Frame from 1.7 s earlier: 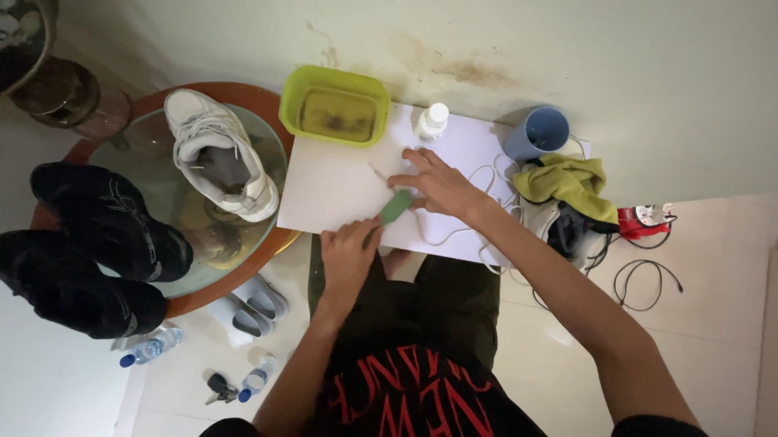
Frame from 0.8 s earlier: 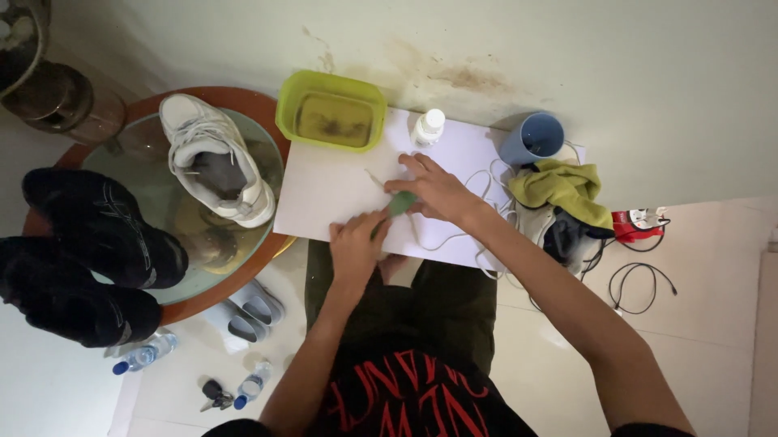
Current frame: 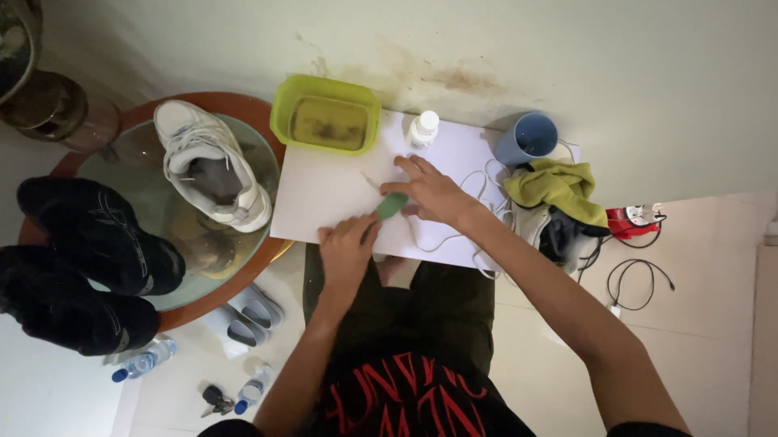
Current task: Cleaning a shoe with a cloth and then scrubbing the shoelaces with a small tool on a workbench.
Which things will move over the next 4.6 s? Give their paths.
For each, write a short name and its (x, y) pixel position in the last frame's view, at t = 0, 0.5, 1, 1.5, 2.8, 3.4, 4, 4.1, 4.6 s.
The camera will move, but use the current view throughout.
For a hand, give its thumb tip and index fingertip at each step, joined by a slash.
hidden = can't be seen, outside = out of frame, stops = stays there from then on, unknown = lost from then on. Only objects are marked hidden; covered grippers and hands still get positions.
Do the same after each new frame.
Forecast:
small green brush: (383, 215) (375, 215) (376, 218) (378, 227) (385, 204) (378, 211) (379, 228) stops
left hand: (379, 225)/(375, 222) (372, 223)/(370, 216) (371, 228)/(369, 221) (375, 239)/(373, 232) (382, 213)/(378, 208) (375, 220)/(371, 217) (375, 242)/(371, 236) stops

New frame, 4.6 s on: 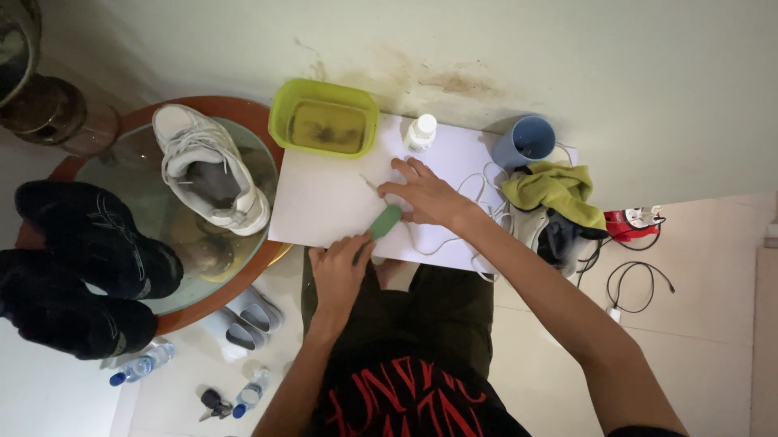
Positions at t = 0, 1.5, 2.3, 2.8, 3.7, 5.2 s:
small green brush: (377, 229) (380, 226) (392, 213) (394, 213) (385, 220) (376, 226)
left hand: (374, 240)/(370, 235) (375, 238)/(372, 231) (391, 222)/(387, 220) (390, 223)/(387, 221) (381, 231)/(378, 227) (373, 238)/(371, 231)

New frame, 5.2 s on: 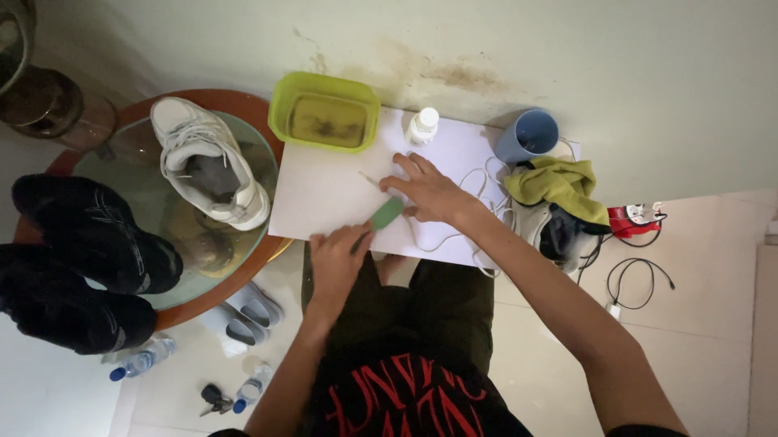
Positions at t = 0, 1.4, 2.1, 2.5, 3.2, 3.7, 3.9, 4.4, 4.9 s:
small green brush: (377, 223) (358, 221) (356, 220) (355, 222) (357, 221) (355, 222) (356, 221) (357, 222) (363, 220)
white shoelace: (452, 235) (453, 237) (462, 220) (462, 220) (463, 220) (462, 220) (463, 219) (462, 222) (457, 234)
left hand: (374, 236)/(372, 228) (353, 234)/(348, 230) (348, 228)/(347, 221) (348, 230)/(346, 223) (349, 231)/(347, 226) (348, 234)/(346, 227) (348, 233)/(346, 227) (349, 232)/(347, 226) (355, 230)/(353, 223)
right hand: (407, 215)/(388, 190) (408, 214)/(390, 190) (400, 210)/(400, 202) (397, 205)/(400, 204) (402, 215)/(408, 211) (407, 208)/(410, 208) (408, 206)/(406, 203) (406, 209)/(401, 206) (396, 223)/(392, 220)

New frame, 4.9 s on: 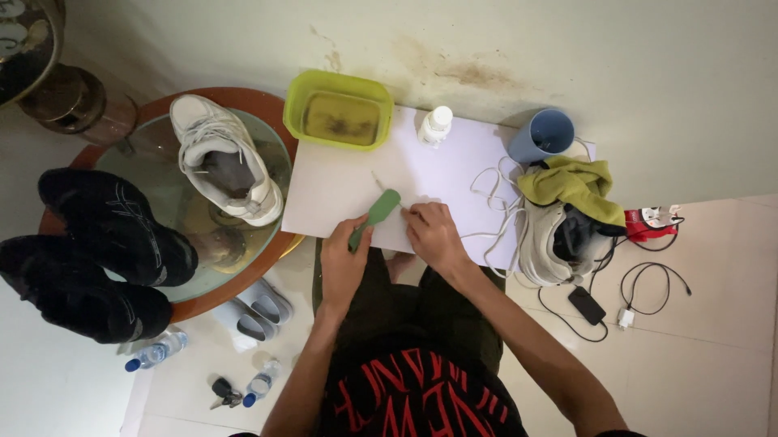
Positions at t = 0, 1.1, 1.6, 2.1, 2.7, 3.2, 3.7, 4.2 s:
small green brush: (377, 215) (356, 212) (356, 213) (377, 225) (380, 212) (393, 211) (391, 215) (386, 214)
white shoelace: (470, 231) (459, 238) stops
left hand: (369, 225)/(366, 218) (349, 222)/(347, 214) (348, 223)/(346, 218) (371, 231)/(369, 224) (375, 220)/(375, 216) (389, 220)/(389, 215) (389, 225)/(385, 222) (381, 225)/(379, 221)
right hand: (409, 219)/(405, 216) (407, 211)/(393, 196) (404, 215)/(392, 198) (407, 218)/(391, 194) stops

